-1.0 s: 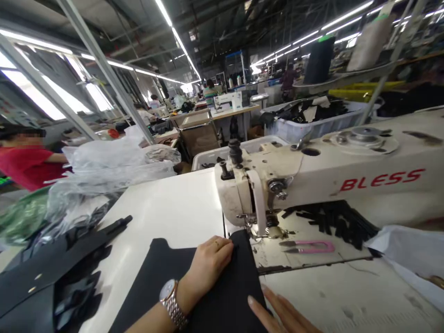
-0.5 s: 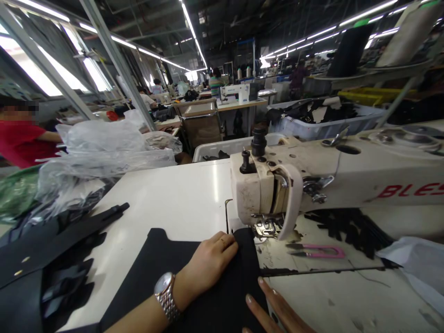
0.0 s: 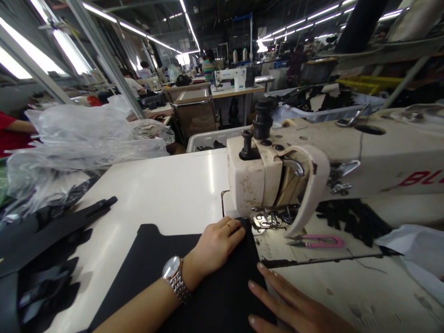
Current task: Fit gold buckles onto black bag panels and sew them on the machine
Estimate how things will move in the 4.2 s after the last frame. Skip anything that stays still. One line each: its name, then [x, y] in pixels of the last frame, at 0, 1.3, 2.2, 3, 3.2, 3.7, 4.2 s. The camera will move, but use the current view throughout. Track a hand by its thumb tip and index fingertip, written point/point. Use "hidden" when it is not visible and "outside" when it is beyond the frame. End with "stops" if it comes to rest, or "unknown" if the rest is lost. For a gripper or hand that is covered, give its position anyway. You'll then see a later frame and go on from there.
black bag panel: [191, 291] [205, 294] [209, 294] [205, 296] [208, 295] [214, 295] [214, 297]
left hand: [242, 236]/[248, 232] [248, 230]/[248, 231] stops
right hand: [283, 328]/[259, 308] [273, 303]/[256, 274] [273, 300]/[259, 266] [269, 298]/[262, 260] [271, 299]/[263, 260] [275, 295]/[264, 262] [276, 297]/[265, 262]

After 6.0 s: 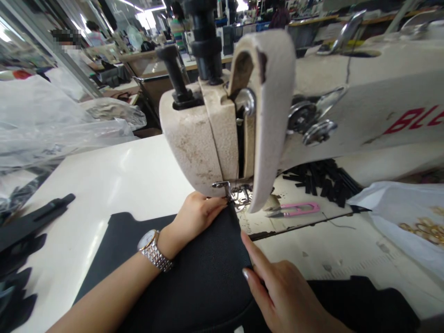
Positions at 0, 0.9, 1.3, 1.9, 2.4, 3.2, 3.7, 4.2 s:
black bag panel: [186, 279] [183, 280] [184, 275] [184, 276] [185, 280] [137, 307] hidden hidden
left hand: [224, 206]/[226, 206] [224, 205]/[225, 205] [225, 204]/[226, 204] [225, 202]/[229, 202] [225, 203]/[228, 203] [197, 218]/[201, 222] unknown
right hand: [251, 268]/[243, 236] [248, 265]/[241, 233] [249, 265]/[242, 233] [250, 264]/[241, 233] [250, 262]/[242, 233] [217, 285]/[219, 247] unknown

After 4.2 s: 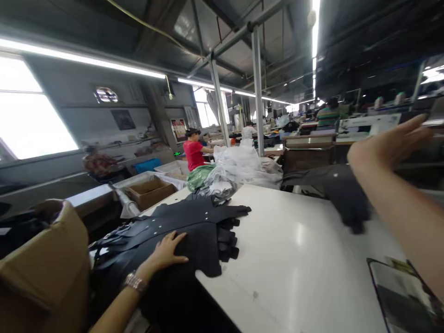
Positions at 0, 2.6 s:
black bag panel: [170, 231] outside
left hand: [187, 255]/[187, 233] outside
right hand: [323, 141]/[312, 145] outside

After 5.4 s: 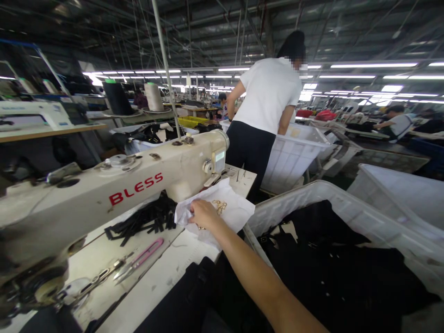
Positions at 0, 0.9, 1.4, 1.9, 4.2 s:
gold buckle: hidden [108, 288] outside outside outside
right hand: [188, 217]/[193, 211] [120, 280]/[116, 283] outside/[78, 332] outside outside

